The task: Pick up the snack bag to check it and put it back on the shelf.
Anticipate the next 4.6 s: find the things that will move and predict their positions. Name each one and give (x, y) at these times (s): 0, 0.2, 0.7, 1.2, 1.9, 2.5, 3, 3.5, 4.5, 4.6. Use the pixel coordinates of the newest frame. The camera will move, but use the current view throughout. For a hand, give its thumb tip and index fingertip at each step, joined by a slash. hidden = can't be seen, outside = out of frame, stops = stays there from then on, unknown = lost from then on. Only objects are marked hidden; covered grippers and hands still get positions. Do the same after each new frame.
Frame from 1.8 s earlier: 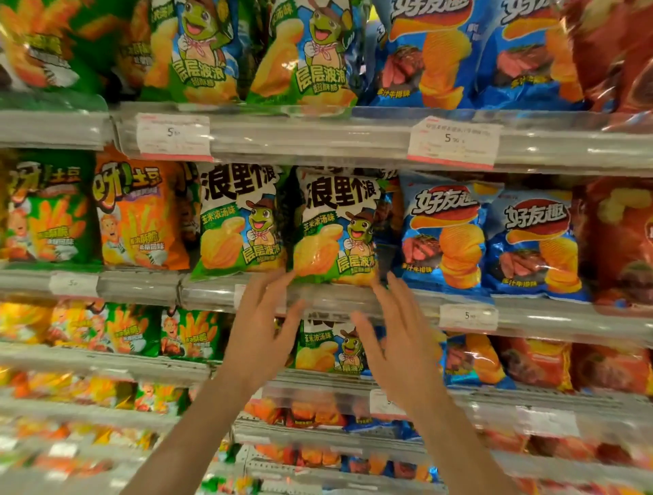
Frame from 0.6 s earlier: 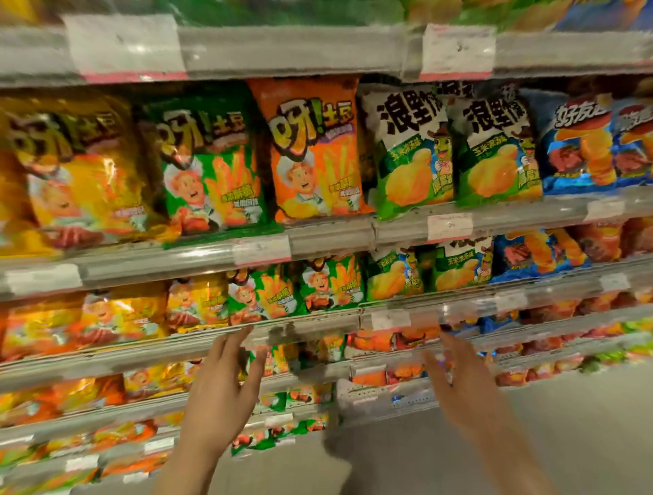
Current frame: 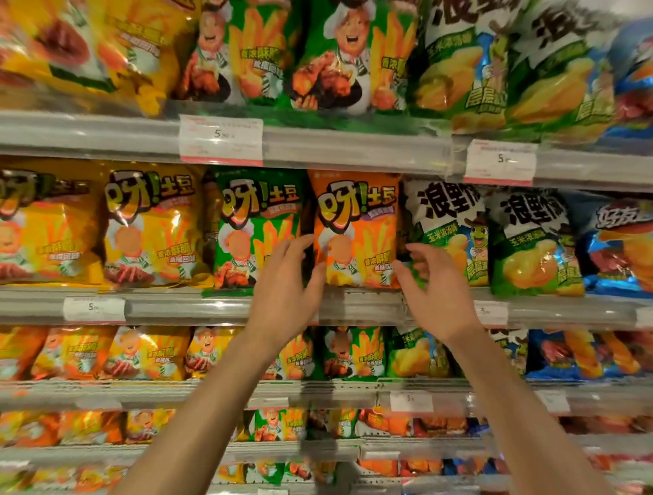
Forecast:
orange potato stick snack bag: (357, 230) (358, 230) (365, 230) (372, 227) (335, 316) (18, 396) outside outside outside outside
left hand: (324, 261)/(315, 233) (335, 246)/(323, 212) (349, 240)/(332, 205) (361, 222)/(331, 192) (308, 343)/(290, 286) outside outside outside outside outside
right hand: (395, 264)/(408, 246) (371, 235)/(390, 221) (380, 229)/(385, 224) (402, 210)/(402, 217) (363, 332)/(358, 338) outside/(2, 422) outside outside outside outside

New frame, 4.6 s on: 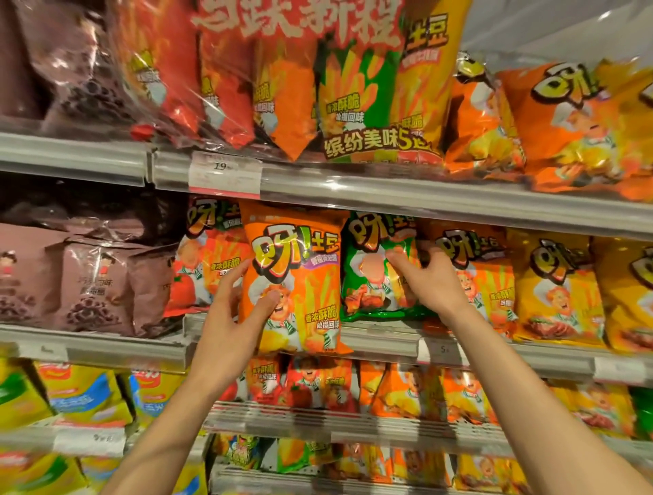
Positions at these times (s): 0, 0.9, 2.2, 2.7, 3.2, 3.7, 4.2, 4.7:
orange potato stick snack bag: (296, 280) (384, 269) (365, 264) (365, 264) (365, 264) hidden hidden hidden
green potato stick snack bag: (382, 265) (507, 307) (463, 329) (519, 447) outside outside outside outside
left hand: (277, 290)/(254, 255) (389, 265)/(366, 239) (447, 326)/(430, 299) (512, 437)/(492, 405) outside outside outside outside
right hand: (386, 247)/(407, 250) (536, 302)/(550, 294) (487, 331)/(502, 322) (549, 467)/(547, 463) outside outside outside outside

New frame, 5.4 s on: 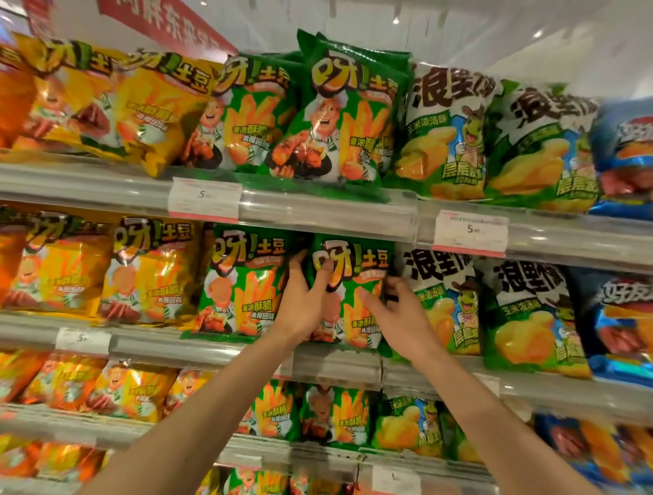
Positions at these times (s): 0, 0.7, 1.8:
left hand: (329, 260)/(306, 246) (327, 281)/(326, 241) (304, 293)/(285, 256)
right hand: (360, 287)/(376, 275) (360, 293)/(389, 252) (405, 308)/(438, 277)

